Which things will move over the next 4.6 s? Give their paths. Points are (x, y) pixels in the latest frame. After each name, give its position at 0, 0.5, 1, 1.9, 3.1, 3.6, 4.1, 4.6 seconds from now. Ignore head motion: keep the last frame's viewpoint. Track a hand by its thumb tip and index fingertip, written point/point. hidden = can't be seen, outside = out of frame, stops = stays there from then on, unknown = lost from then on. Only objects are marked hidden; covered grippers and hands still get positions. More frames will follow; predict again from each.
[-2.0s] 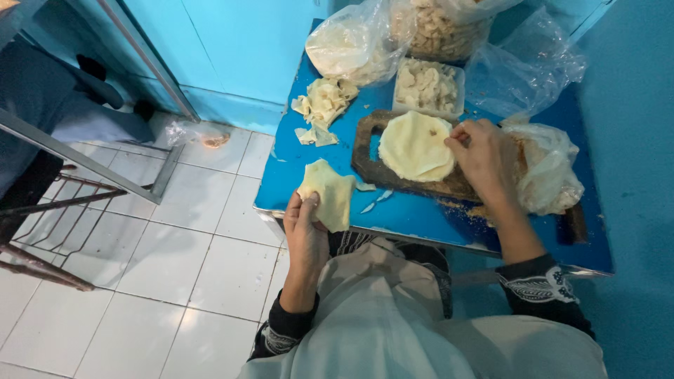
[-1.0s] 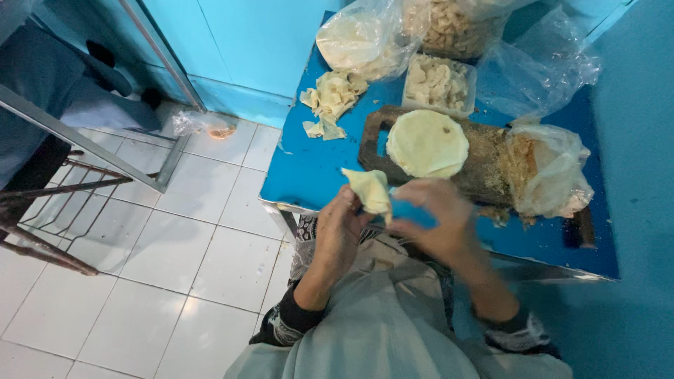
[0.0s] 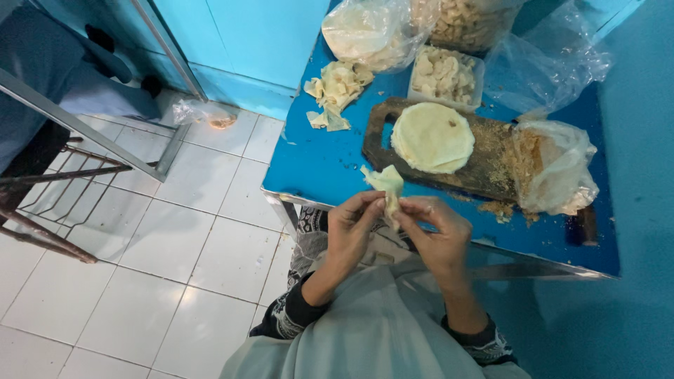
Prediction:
thin round pastry wrapper: (389, 187) (392, 194) (398, 208) (405, 202) (399, 202) (316, 175) (308, 179) (306, 179)
thin round pastry wrapper: hidden hidden hidden hidden (426, 193) (482, 196) (432, 120) (432, 131)
left hand: (382, 203)/(388, 195) (396, 213)/(396, 201) (387, 211)/(392, 205) (391, 216)/(384, 195) (395, 203)/(388, 174) (302, 171)/(305, 160) (300, 173)/(300, 159) (302, 173)/(299, 153)
right hand: (401, 213)/(405, 200) (407, 210)/(404, 204) (416, 207)/(413, 207) (422, 202)/(435, 194) (428, 193)/(433, 171) (507, 189)/(502, 178) (431, 143)/(422, 130) (433, 158)/(425, 150)

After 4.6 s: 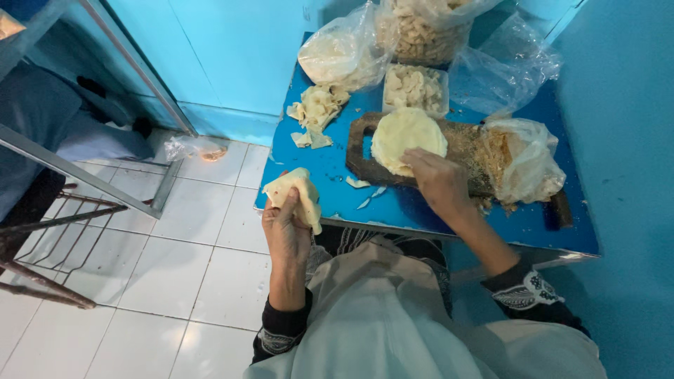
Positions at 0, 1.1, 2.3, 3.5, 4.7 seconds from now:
thin round pastry wrapper: (296, 196) (384, 209) (413, 229) (387, 252) (382, 233)
left hand: (291, 190)/(287, 172) (375, 193)/(380, 189) (392, 207)/(398, 208) (394, 226)/(404, 200) (393, 224)/(388, 195)
right hand: (413, 164)/(405, 157) (418, 191)/(428, 166) (441, 201)/(434, 201) (419, 218)/(420, 213) (414, 213)/(408, 210)

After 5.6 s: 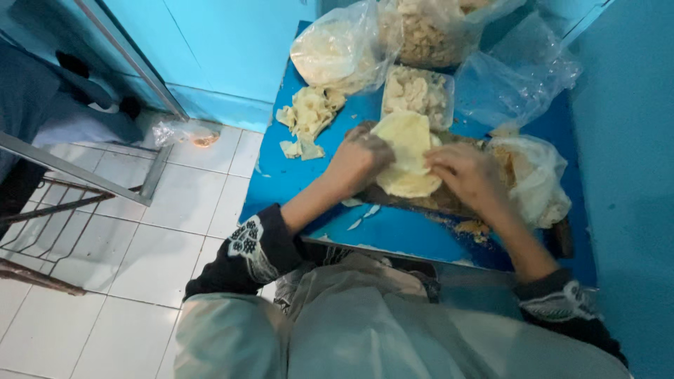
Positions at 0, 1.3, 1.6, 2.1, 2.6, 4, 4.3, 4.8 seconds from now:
thin round pastry wrapper: (404, 143) (410, 176) (412, 174) hidden hidden hidden hidden hidden
clear plastic bag of wrappers: (339, 51) (339, 51) (339, 51) (339, 51) (353, 55) (352, 29) (355, 40) (373, 43)
left hand: (386, 165)/(389, 160) (410, 203)/(409, 155) (415, 206)/(413, 154) (367, 69)/(330, 38) (356, 30)/(348, 24) (329, 5)/(327, 3) (327, 5)/(318, 2) (353, 9)/(348, 11)
right hand: (430, 169)/(430, 159) (439, 169)/(448, 169) (430, 183)/(431, 178) (433, 136)/(434, 128) (370, 65)/(367, 53) (349, 2)/(349, 2) (347, 38)/(344, 45) (379, 71)/(370, 62)

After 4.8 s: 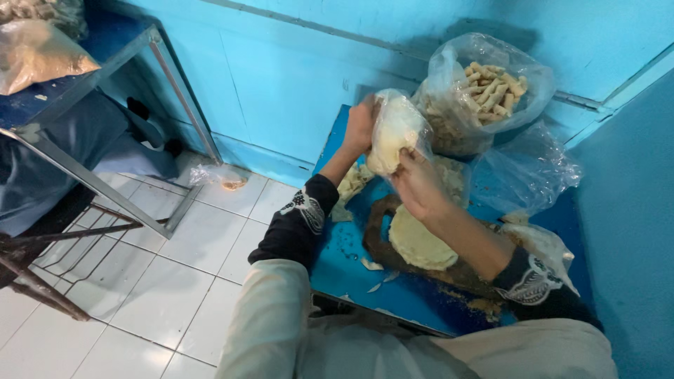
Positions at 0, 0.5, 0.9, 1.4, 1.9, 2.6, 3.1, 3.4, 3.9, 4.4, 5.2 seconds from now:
clear plastic bag of wrappers: (398, 126) (391, 128) (367, 127) (381, 127) (374, 133) (367, 140) (372, 143) stops
loose bunch of round pastry wrappers: (394, 147) (380, 167) (449, 202) (569, 290) (554, 298) (534, 303) (425, 236) (321, 257) (318, 256) (337, 248) (337, 248)
knife with wooden handle: (571, 326) (571, 326) (571, 326) (571, 326) (571, 326) (571, 326) (571, 326) (571, 326) (569, 331) (620, 325) (505, 290)
left hand: (384, 98)/(379, 98) (376, 106)/(378, 100) (351, 96)/(358, 79) (381, 96)/(361, 98) (362, 109)/(353, 95) (376, 167)/(388, 158) (377, 275)/(387, 228) (288, 268)/(287, 243) (285, 256)/(269, 232) (369, 277)/(381, 256) (407, 268)/(408, 259)
right hand: (402, 149)/(395, 141) (408, 203)/(399, 183) (495, 208)/(480, 190) (619, 314)/(603, 288) (600, 320)/(582, 298) (550, 340)/(562, 322) (400, 303)/(390, 291) (437, 294)/(445, 287) (568, 341)/(584, 316) (607, 368)/(623, 353) (514, 336)/(523, 315)

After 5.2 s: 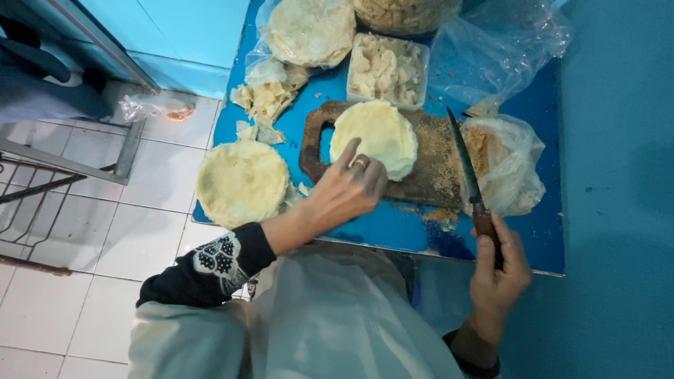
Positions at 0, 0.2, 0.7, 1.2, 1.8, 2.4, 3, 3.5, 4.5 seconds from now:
stack of round pastry wrappers: (374, 141) (375, 152) stops
knife with wooden handle: (474, 192) (461, 194) (416, 196) (468, 196) (404, 191) (396, 188) (396, 192) (395, 190) (392, 181)
left hand: (370, 182)/(370, 172) (376, 199)/(377, 183) (367, 203)/(369, 191) (381, 198)/(381, 193) (343, 209)/(348, 189) (336, 131)/(343, 109) (366, 167)/(398, 140) (351, 171)/(394, 143) (352, 164)/(398, 137)
right hand: (482, 234)/(492, 214) (473, 236)/(481, 214) (437, 233)/(442, 207) (481, 236)/(487, 215) (416, 229)/(424, 199) (405, 233)/(413, 198) (402, 237)/(411, 203) (398, 236)/(408, 201) (401, 215)/(405, 184)

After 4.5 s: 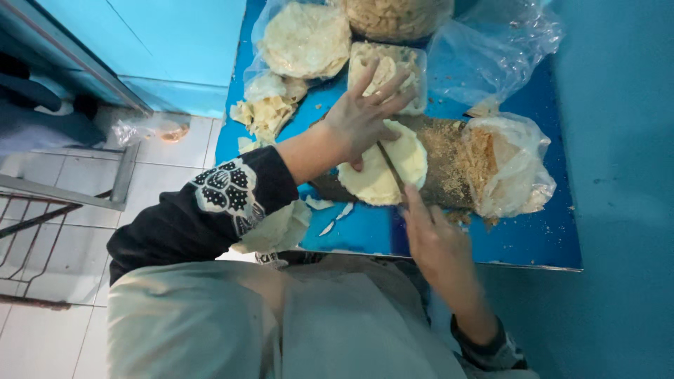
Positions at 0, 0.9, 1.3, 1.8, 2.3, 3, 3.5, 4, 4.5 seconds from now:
knife with wooden handle: (399, 185) (406, 207) (404, 206) (397, 193) (405, 203) (404, 202) (421, 222) (436, 230) (405, 215)
left hand: (353, 171)/(397, 141) (349, 167)/(391, 137) (345, 166)/(388, 133) (347, 167)/(388, 131) (349, 148)/(386, 122) (349, 151)/(392, 108) (364, 203)/(366, 190) (365, 205)/(372, 184) (352, 182)/(377, 156)
right hand: (408, 220)/(411, 188) (422, 255)/(424, 222) (417, 255)/(416, 224) (413, 243)/(410, 215) (420, 256)/(418, 228) (420, 258)/(420, 227) (443, 279)/(442, 245) (452, 272)/(455, 242) (423, 267)/(422, 235)

